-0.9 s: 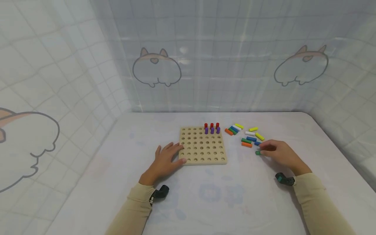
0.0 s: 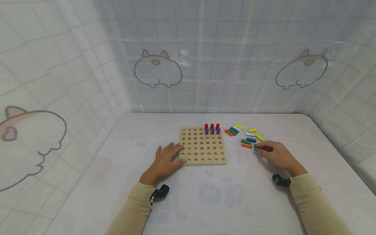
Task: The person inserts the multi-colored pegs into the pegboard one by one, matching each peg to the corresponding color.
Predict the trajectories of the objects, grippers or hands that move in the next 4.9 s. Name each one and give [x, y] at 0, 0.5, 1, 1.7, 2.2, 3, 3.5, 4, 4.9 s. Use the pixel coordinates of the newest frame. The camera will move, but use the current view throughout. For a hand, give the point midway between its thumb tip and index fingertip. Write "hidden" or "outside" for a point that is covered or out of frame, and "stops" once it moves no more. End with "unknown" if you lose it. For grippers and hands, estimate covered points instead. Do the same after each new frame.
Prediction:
green peg: [257, 149] [253, 144] [248, 139] [230, 134] [223, 133] [219, 135] stops
right hand: [253, 150] [251, 141] [244, 136] [225, 131] [218, 131] [216, 132] [215, 133] [217, 133] [243, 133]

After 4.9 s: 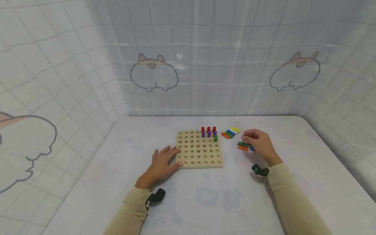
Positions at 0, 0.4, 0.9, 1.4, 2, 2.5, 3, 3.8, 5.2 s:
green peg: [243, 144] [243, 144] [240, 146] [238, 144] [239, 140] [239, 139] [238, 138] [226, 132] [211, 136]
right hand: [239, 136] [239, 140] [236, 144] [235, 143] [234, 136] [234, 135] [233, 134] [223, 129] [207, 133]

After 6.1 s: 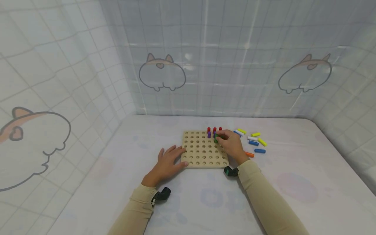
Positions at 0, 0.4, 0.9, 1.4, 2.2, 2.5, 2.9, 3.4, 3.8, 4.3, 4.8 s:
right hand: [211, 136] [211, 136] [212, 135] [220, 130] [233, 130] [233, 131] [232, 134] [232, 135] [233, 136] [235, 133] [234, 130]

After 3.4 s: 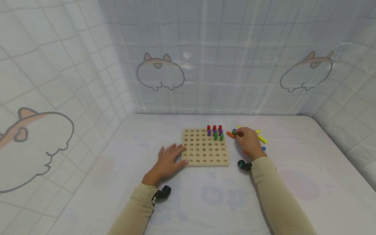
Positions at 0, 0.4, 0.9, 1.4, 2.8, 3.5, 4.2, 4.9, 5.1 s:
green peg: [234, 133] [235, 134] [237, 131] [236, 129] [226, 128] [220, 127] [212, 128] [210, 133] [210, 134]
right hand: [232, 135] [232, 137] [234, 133] [234, 130] [223, 127] [215, 126] [207, 127] [204, 133] [205, 133]

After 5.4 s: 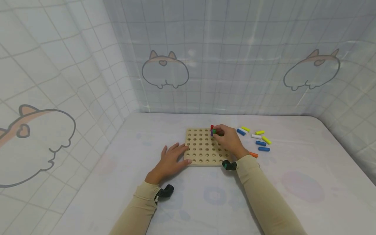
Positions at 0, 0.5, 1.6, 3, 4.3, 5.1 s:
orange peg: [253, 155] [253, 155] [253, 155] [253, 155] [251, 153] [249, 147]
right hand: [208, 132] [208, 134] [207, 135] [238, 137] [246, 155] [244, 148]

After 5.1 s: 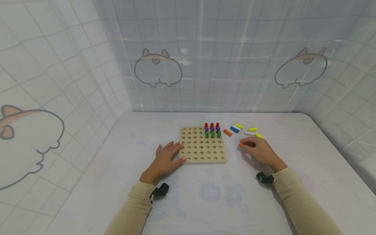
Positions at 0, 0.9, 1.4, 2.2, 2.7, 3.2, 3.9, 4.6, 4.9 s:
orange peg: [241, 144] [234, 140] [226, 136] [222, 137] stops
right hand: [237, 146] [229, 140] [221, 134] [217, 135] [216, 136] [216, 136] [216, 137] [217, 138] [224, 138]

